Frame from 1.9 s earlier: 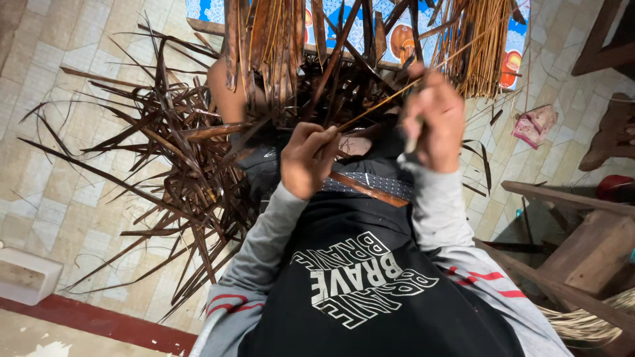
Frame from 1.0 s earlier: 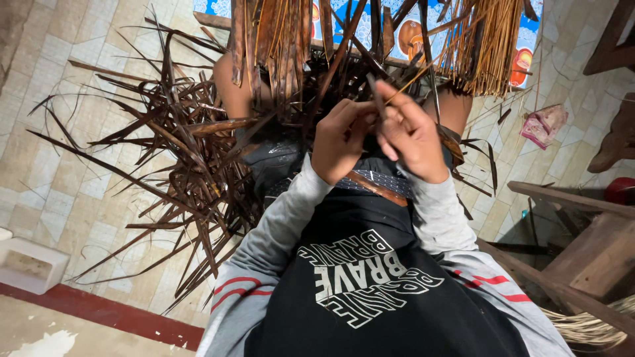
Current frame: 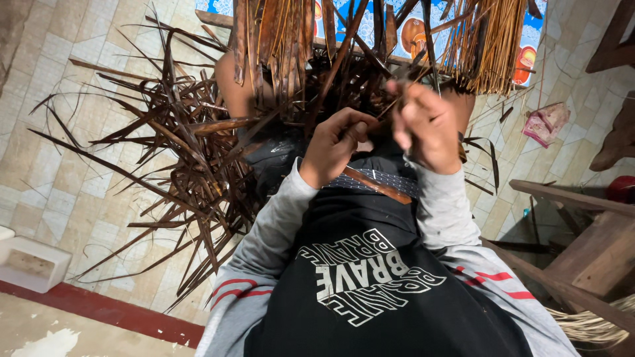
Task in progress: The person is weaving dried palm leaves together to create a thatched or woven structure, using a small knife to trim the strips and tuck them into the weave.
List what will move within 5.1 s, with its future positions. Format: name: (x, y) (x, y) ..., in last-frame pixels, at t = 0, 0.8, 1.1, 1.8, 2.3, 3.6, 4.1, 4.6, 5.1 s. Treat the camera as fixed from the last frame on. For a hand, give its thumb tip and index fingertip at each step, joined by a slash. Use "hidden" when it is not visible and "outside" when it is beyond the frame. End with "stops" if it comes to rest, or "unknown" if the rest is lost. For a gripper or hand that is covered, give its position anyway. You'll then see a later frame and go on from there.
small knife: (402, 104) (416, 89) (386, 98) (395, 91) (415, 93) (418, 91) (419, 89) (428, 86) (430, 84)
left hand: (367, 121)/(377, 121) (349, 128)/(359, 119) (369, 113)/(379, 105) (363, 119)/(372, 111) (347, 126)/(356, 117) (368, 120)/(376, 104) (370, 119)/(381, 107) (365, 127)/(376, 118) (354, 131)/(361, 125)
right hand: (408, 109)/(400, 93) (413, 100)/(405, 78) (387, 116)/(381, 90) (395, 108)/(387, 87) (412, 98)/(405, 85) (417, 95)/(406, 76) (417, 92)/(407, 73) (423, 92)/(418, 78) (426, 87)/(420, 83)

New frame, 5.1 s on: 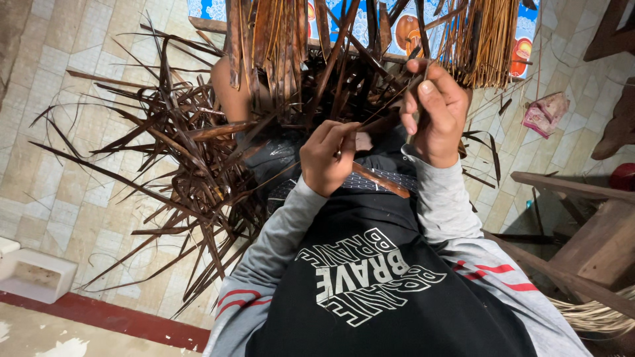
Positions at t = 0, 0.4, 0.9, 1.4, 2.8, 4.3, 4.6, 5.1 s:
small knife: (425, 81) (438, 77) (364, 103) (380, 95) (408, 84) (460, 70) (486, 68) (357, 147)
thin palm leaf strip with midrib: (382, 109) (378, 107) (347, 106) (356, 104) (376, 107) (385, 98) (385, 91) (312, 187)
left hand: (351, 131)/(357, 125) (335, 131)/(341, 125) (336, 111)/(341, 103) (343, 116)/(348, 109) (353, 125)/(359, 117) (314, 135)/(320, 127) (302, 128)/(305, 120) (260, 136)/(263, 130)
right hand: (421, 84)/(414, 80) (439, 77)/(434, 68) (370, 121)/(363, 91) (381, 108)/(376, 73) (405, 96)/(394, 74) (456, 73)/(445, 51) (490, 68)/(482, 47) (359, 148)/(342, 141)

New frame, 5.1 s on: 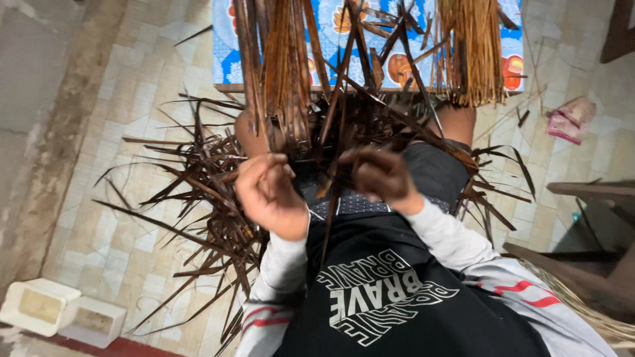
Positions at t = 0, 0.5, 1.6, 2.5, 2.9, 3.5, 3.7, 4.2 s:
small knife: (355, 171) (373, 133) (369, 125) (398, 90) (405, 96) (384, 98) (385, 90) (395, 85)
thin palm leaf strip with midrib: (313, 208) (341, 138) (380, 111) (376, 113) (352, 104) (365, 121) (366, 119) (355, 114)
left hand: (264, 169)/(267, 164) (263, 170)/(260, 166) (361, 142)/(362, 135) (351, 163)/(353, 155) (328, 153)/(329, 148) (350, 159)/(350, 157) (350, 158)/(350, 156) (334, 162)/(336, 161)
right hand: (357, 171)/(342, 167) (376, 142)/(360, 110) (372, 141)/(370, 128) (396, 88)/(384, 77) (402, 82)/(406, 56) (378, 101)/(371, 91) (381, 90)/(378, 89) (401, 58)/(387, 59)

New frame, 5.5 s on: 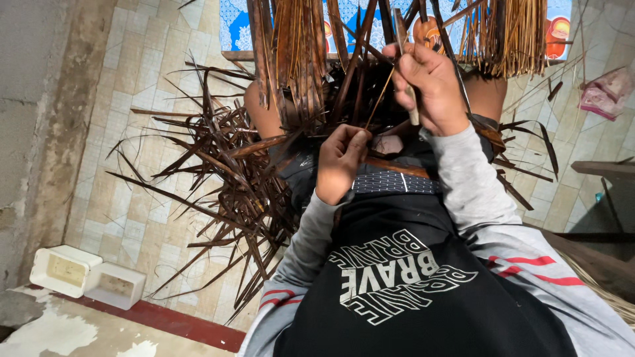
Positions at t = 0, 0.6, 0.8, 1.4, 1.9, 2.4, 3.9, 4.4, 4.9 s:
small knife: (406, 60) (404, 48) (419, 39) (400, 71) (384, 80) (514, 17) (367, 78) (361, 86) (358, 91)
thin palm leaf strip with midrib: (382, 93) (379, 90) (381, 85) (366, 85) (354, 89) (497, 17) hidden hidden hidden
broad dried palm leaf strip: hidden hidden hidden hidden hidden hidden (319, 20) (383, 40) (379, 50)
left hand: (364, 133)/(368, 139) (359, 132)/(364, 138) (357, 134)/(359, 140) (346, 127)/(347, 130) (324, 98)/(323, 96) (293, 56)/(274, 29) (345, 80)/(325, 66) (358, 90)/(359, 100) (357, 95)/(360, 110)
right hand: (400, 59)/(386, 53) (398, 51)/(386, 43) (410, 23)/(405, 29) (386, 65)/(385, 77) (376, 93)/(383, 85) (503, 25)/(503, 30) (377, 94)/(367, 69) (371, 90)/(378, 114) (375, 104)/(361, 90)

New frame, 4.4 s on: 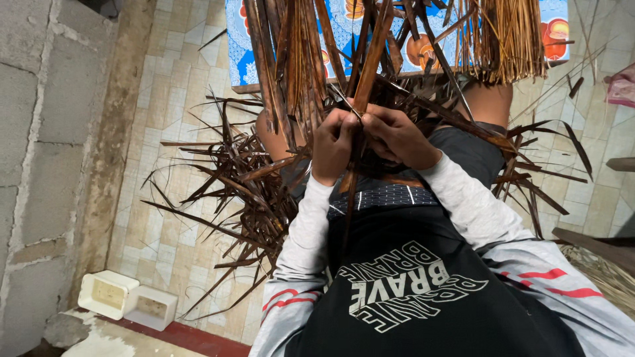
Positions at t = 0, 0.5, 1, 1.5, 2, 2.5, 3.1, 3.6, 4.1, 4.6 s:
small knife: (352, 109) (353, 113) (364, 92) (384, 59) (370, 56) (352, 83) (375, 63) (372, 61) (337, 80) (359, 82)
broad dried palm leaf strip: (371, 64) (369, 73) (368, 89) (374, 93) (365, 88) (354, 99) (347, 90) (341, 89) (340, 107) (345, 107)
left hand: (354, 111)/(357, 120) (353, 117)/(357, 129) (354, 130)/(360, 140) (357, 149)/(358, 159) (334, 152)/(329, 131) (345, 136)/(343, 119) (338, 145)/(304, 129) (350, 151)/(326, 133) (332, 128)/(341, 129) (339, 142)/(327, 122)
right hand: (362, 112)/(371, 133) (371, 123)/(356, 111) (380, 106)/(367, 77) (396, 85)/(390, 85) (372, 81)/(363, 73) (361, 98)/(351, 82) (373, 70)/(379, 47) (371, 50)/(374, 29) (347, 103)/(339, 84) (359, 92)/(354, 82)

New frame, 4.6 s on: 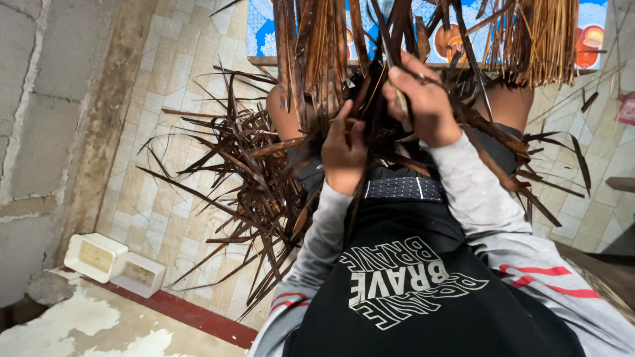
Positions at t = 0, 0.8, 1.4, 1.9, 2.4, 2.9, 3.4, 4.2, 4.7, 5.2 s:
small knife: (391, 61) (407, 66) (405, 69) (380, 72) (384, 119) (384, 95) (383, 86) (422, 53) (369, 110) (378, 116)
broad dried palm leaf strip: (371, 87) (379, 92) (389, 95) (382, 102) (382, 89) (398, 84) (403, 81) (396, 90) (399, 83) (403, 80)
left hand: (358, 124)/(348, 102) (360, 132)/(364, 118) (366, 129)/(372, 115) (368, 133)/(374, 125) (327, 138)/(326, 120) (351, 120)/(353, 118) (357, 134)/(360, 130) (360, 133)/(367, 124) (362, 124)/(369, 121) (370, 130)/(377, 126)
right hand: (390, 73)/(384, 62) (412, 93)/(390, 73) (412, 91)/(398, 56) (403, 75)/(396, 74) (387, 131)/(382, 130) (409, 125)/(386, 103) (401, 111)/(375, 99) (428, 81)/(411, 57) (385, 130)/(369, 102) (398, 137)/(382, 102)

